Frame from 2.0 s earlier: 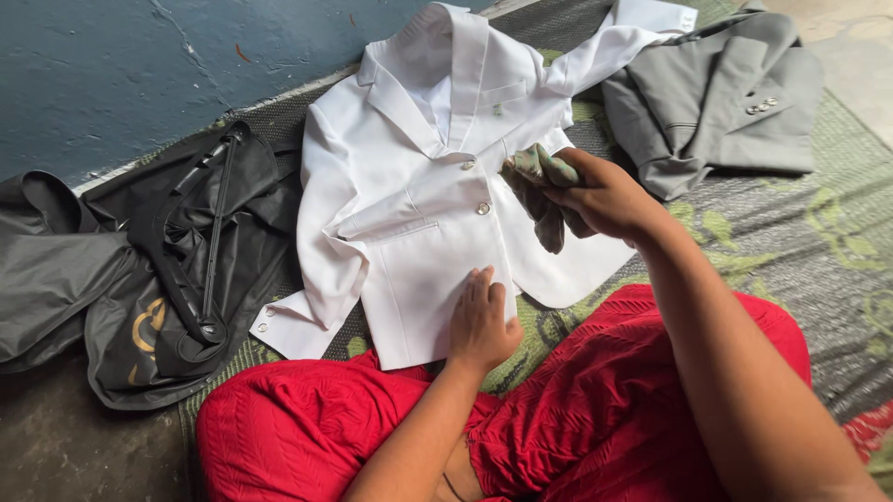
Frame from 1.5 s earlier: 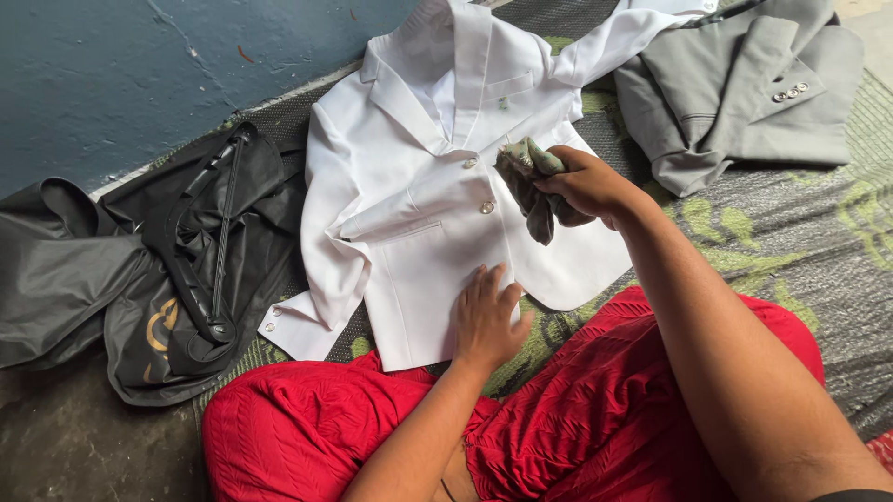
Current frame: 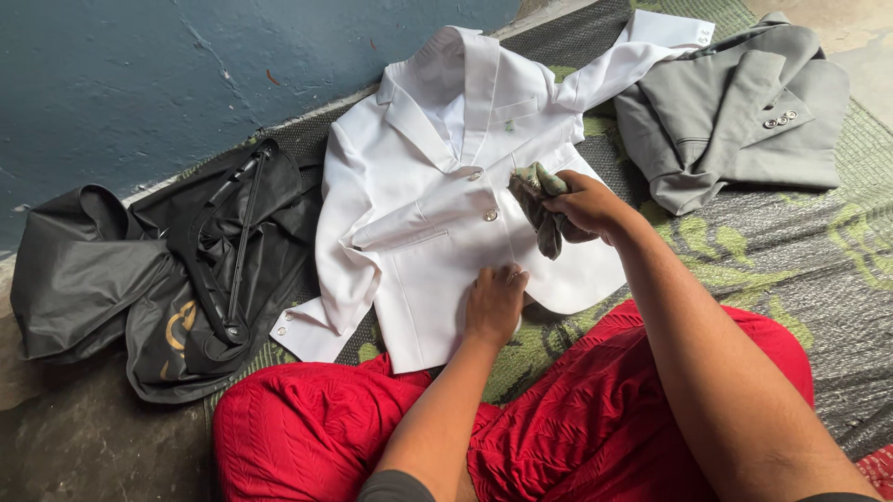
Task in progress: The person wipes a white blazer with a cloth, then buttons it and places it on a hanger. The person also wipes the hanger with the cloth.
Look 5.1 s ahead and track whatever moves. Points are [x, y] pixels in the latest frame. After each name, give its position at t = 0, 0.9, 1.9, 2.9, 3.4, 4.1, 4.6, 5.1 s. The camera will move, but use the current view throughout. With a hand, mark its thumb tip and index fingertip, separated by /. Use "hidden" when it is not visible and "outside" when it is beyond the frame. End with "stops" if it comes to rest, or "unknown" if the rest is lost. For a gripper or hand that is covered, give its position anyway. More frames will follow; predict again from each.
white blazer: [455, 195] [474, 231] [463, 228] [462, 224] stops
green patterned wiping cloth: [540, 204] [545, 193] [597, 230] [603, 201] stops
left hand: [523, 294]/[525, 275] [548, 355]/[557, 333] [465, 262]/[468, 252] [457, 242]/[453, 257] [478, 235]/[469, 238] [478, 240]/[477, 236] stops
right hand: [545, 203]/[544, 190] [552, 191]/[553, 172] [590, 200]/[613, 163] [488, 242]/[491, 240] [487, 254]/[487, 247] [480, 230]/[484, 232] [480, 235]/[485, 234] [484, 227]/[482, 233]

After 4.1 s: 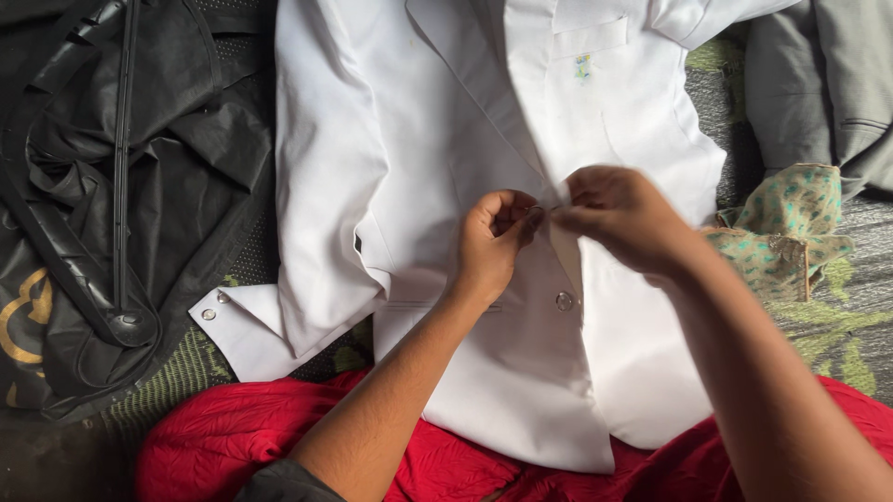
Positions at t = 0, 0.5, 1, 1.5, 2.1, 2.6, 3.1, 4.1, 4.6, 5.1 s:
left hand: [535, 214]/[533, 207] [530, 211]/[537, 209] [527, 213]/[530, 211] [525, 220]/[528, 217] [521, 212]/[529, 210] [516, 202]/[527, 205] [519, 206]/[522, 201] [561, 274]/[544, 265] [571, 266]/[547, 245] [561, 239]/[531, 227]
right hand: [556, 215]/[553, 210] [546, 213]/[545, 203] [558, 204]/[546, 207] [545, 222]/[541, 216] [542, 220]/[543, 204] [545, 211]/[539, 199] [540, 205]/[538, 204] [583, 243]/[570, 241] [559, 247]/[562, 251] [589, 241]/[593, 248]

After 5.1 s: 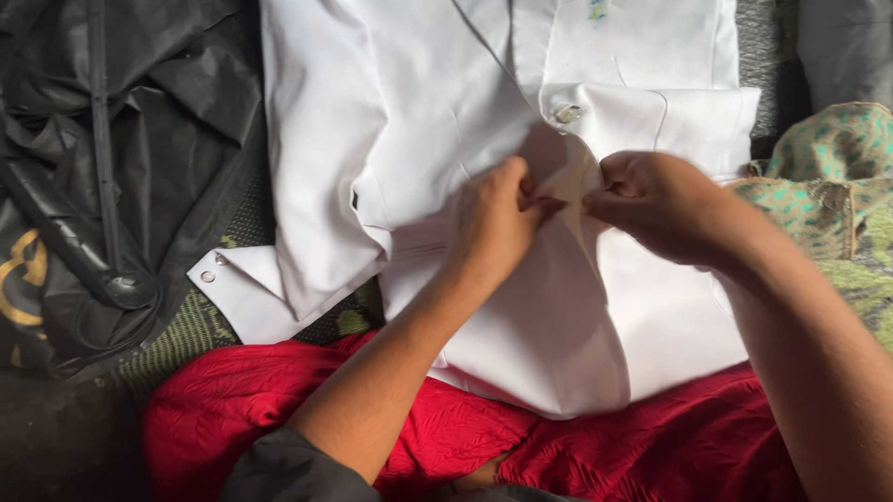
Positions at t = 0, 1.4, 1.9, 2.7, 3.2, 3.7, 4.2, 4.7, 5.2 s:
left hand: [558, 202]/[526, 190] [534, 205]/[535, 207] [532, 194]/[538, 197] [525, 186]/[536, 178] [524, 184]/[535, 182] [554, 199]/[536, 220] [544, 194]/[549, 204] [537, 201]/[539, 184] [542, 216]/[530, 166]
right hand: [586, 202]/[592, 210] [570, 211]/[559, 199] [557, 206]/[554, 195] [553, 190]/[550, 183] [558, 186]/[554, 176] [564, 184]/[553, 176] [567, 190]/[556, 184] [552, 216]/[552, 199] [553, 228]/[571, 204]

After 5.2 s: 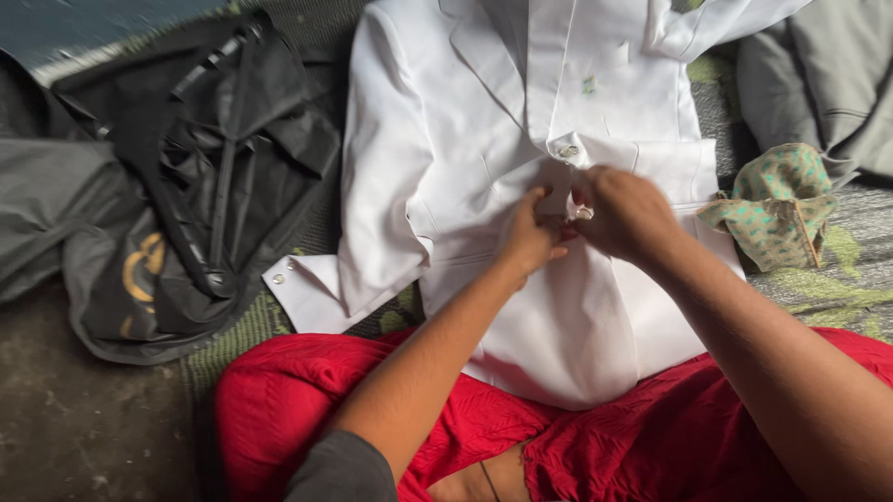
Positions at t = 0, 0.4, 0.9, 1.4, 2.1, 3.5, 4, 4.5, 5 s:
white blazer: [530, 170] [525, 174] [523, 189] [538, 183] stops
green patterned wiping cloth: [779, 209] [779, 209] [779, 209] [800, 194] [815, 118] [772, 76] [812, 94] [752, 112] [602, 137]
black suit hanger: [165, 151] [165, 151] [165, 151] [188, 126] [235, 36] [609, 149] [573, 168] [497, 223] [472, 211]
left hand: [558, 223]/[547, 190] [427, 222]/[407, 183] [241, 189]/[182, 187] [253, 210]/[203, 213] [318, 216]/[272, 188] [475, 307]/[486, 257] [421, 231]/[367, 188] [412, 202]/[445, 190] [441, 211]/[428, 193]
right hand: [567, 231]/[581, 213] [535, 254]/[551, 238] [552, 265]/[559, 259] [736, 198]/[749, 161] [831, 162]/[836, 139] [821, 105]/[794, 93] [838, 126]/[842, 68] [765, 172]/[796, 91] [614, 180]/[615, 130]

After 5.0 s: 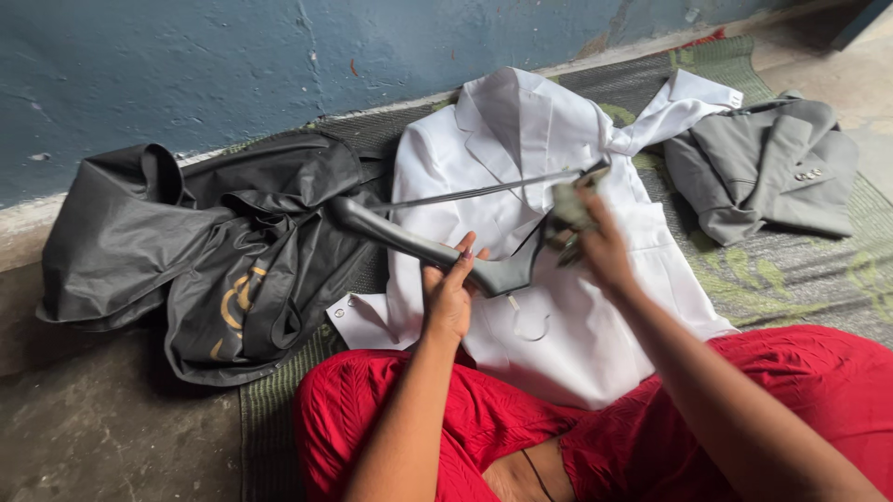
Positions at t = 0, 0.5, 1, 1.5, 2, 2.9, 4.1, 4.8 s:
green patterned wiping cloth: [569, 220] [534, 220] [520, 252] [462, 234] [366, 182] [562, 276] [722, 225] [588, 216]
black suit hanger: [488, 258] [486, 251] [492, 252] [503, 239] [517, 258] [533, 267] [550, 244] [567, 242]
left hand: [469, 254]/[456, 246] [474, 252]/[461, 250] [482, 259]/[466, 254] [497, 258]/[490, 238] [520, 274]/[519, 262] [499, 267]/[493, 260] [471, 251]/[472, 257] [519, 270]/[514, 254]
right hand: [584, 233]/[579, 202] [544, 244]/[533, 216] [538, 269]/[516, 256] [488, 256]/[465, 236] [375, 226]/[351, 202] [579, 274]/[563, 258] [762, 202]/[741, 190] [591, 225]/[585, 205]

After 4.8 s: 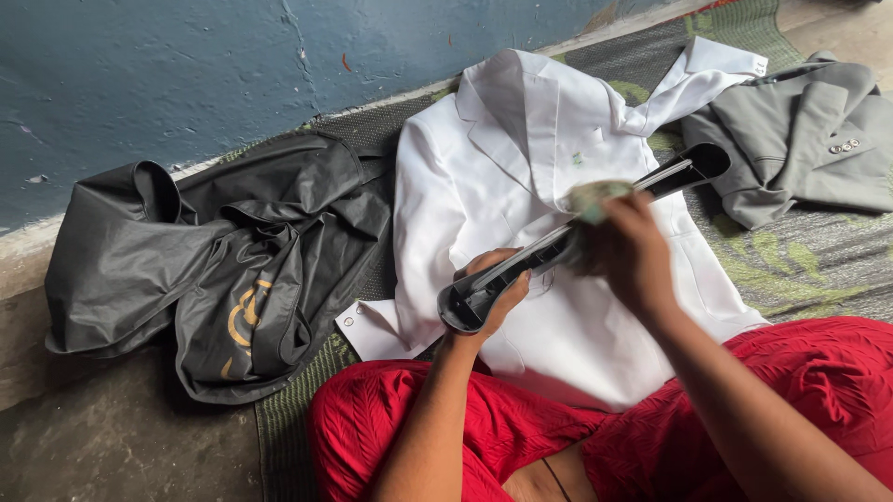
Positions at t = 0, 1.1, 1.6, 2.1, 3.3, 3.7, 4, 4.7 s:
green patterned wiping cloth: [596, 212] [579, 217] [656, 196] [544, 256] [529, 206] [691, 176] [596, 164] [594, 170]
black suit hanger: [575, 240] [571, 244] [529, 210] [494, 214] [543, 216] [587, 229] [577, 225] [567, 215]
left hand: [525, 273]/[519, 256] [525, 280]/[520, 258] [475, 241]/[489, 230] [484, 265]/[461, 226] [523, 276]/[510, 239] [533, 300]/[542, 239] [527, 300]/[537, 234] [518, 297]/[529, 237]
right hand: [600, 222]/[592, 200] [570, 253]/[563, 218] [671, 196]/[664, 182] [546, 277]/[529, 248] [511, 278]/[517, 229] [673, 177]/[657, 165] [616, 233]/[620, 181] [621, 194]/[616, 165]

